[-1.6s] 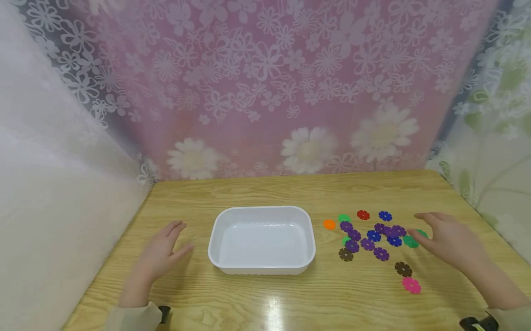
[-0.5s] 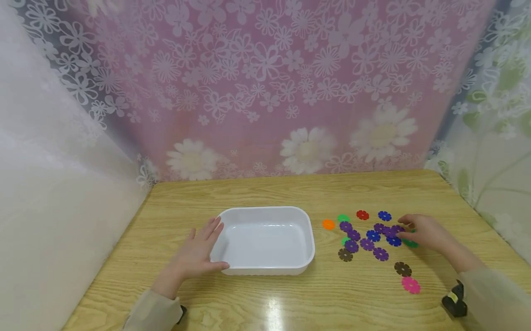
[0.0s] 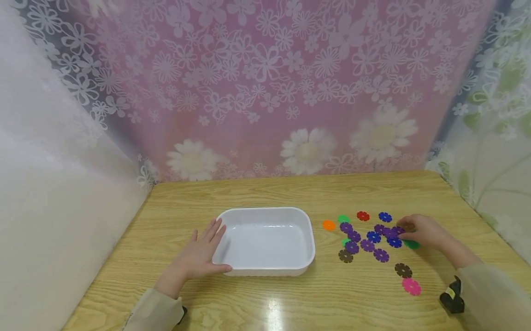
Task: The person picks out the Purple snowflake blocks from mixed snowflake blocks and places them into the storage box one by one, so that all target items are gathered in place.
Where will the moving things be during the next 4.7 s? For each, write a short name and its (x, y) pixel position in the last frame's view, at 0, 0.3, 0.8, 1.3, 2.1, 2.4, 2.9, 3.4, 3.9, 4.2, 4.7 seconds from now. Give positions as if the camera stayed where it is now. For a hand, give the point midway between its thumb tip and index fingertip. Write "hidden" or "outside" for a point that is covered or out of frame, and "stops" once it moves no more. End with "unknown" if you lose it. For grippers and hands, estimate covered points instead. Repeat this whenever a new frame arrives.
purple snowflake block: (397, 232) (398, 232) (398, 231) (396, 231) (379, 220) (358, 219) (322, 222) (297, 228) (294, 244) stops
right hand: (402, 232) (402, 232) (402, 232) (404, 227) (387, 218) (367, 217) (331, 220) (307, 223) (317, 223) (333, 224) (367, 225)

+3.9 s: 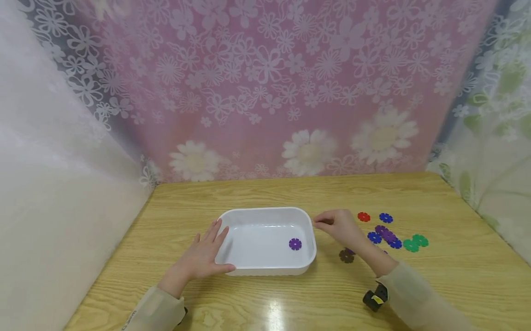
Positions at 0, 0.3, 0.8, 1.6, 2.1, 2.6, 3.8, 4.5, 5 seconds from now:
purple snowflake block: (388, 236) (388, 236) (388, 236) (388, 236) (388, 236) (388, 236) (387, 234) (375, 227) (351, 223)
right hand: (318, 223) (333, 224) (367, 225) (400, 232) (395, 236) (392, 237) (393, 233) (385, 227) (360, 222)

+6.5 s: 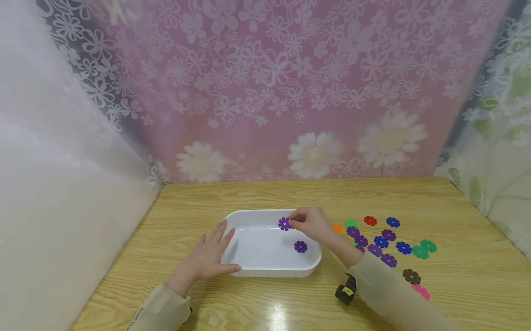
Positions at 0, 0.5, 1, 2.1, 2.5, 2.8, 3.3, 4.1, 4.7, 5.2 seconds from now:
purple snowflake block: (285, 223) (272, 240) stops
right hand: (294, 222) (288, 224) (298, 223) (361, 227) (382, 230) (390, 231) (392, 231) (393, 236) (393, 235) (397, 232)

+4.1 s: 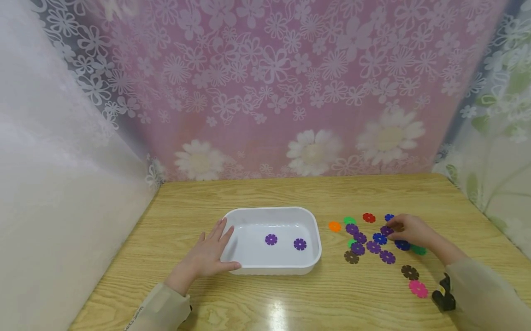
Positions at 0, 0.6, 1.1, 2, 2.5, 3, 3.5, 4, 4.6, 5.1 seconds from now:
purple snowflake block: (387, 231) (388, 230) (388, 230) (372, 223) (336, 225) (304, 232) (284, 239) (282, 253) stops
right hand: (391, 232) (391, 232) (395, 229) (381, 222) (345, 223) (313, 229) (292, 236) (293, 237) (318, 232) (352, 237)

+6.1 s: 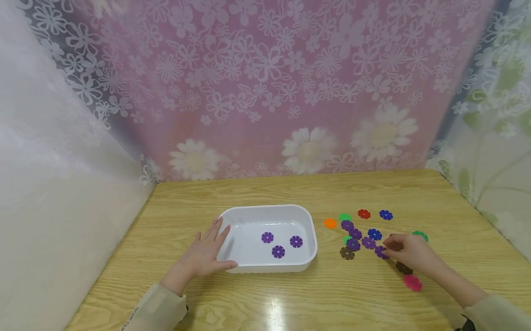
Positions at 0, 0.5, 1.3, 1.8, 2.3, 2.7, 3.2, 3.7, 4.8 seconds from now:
purple snowflake block: (382, 252) (382, 251) (382, 251) (382, 250) (378, 247) (367, 241) (343, 228) (321, 219) (285, 220)
right hand: (388, 249) (385, 254) (386, 254) (387, 250) (386, 246) (375, 239) (352, 227) (330, 217) (293, 217)

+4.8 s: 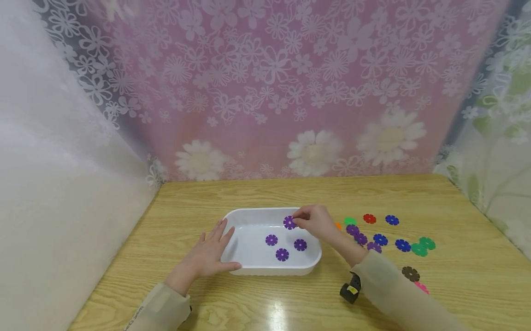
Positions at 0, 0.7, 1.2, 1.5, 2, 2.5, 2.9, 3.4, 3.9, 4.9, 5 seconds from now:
purple snowflake block: (290, 222) (286, 238) stops
right hand: (298, 220) (302, 219) (318, 221) (329, 224) (352, 232) (372, 240) (380, 245) (379, 248) (377, 249) (380, 247) (381, 246)

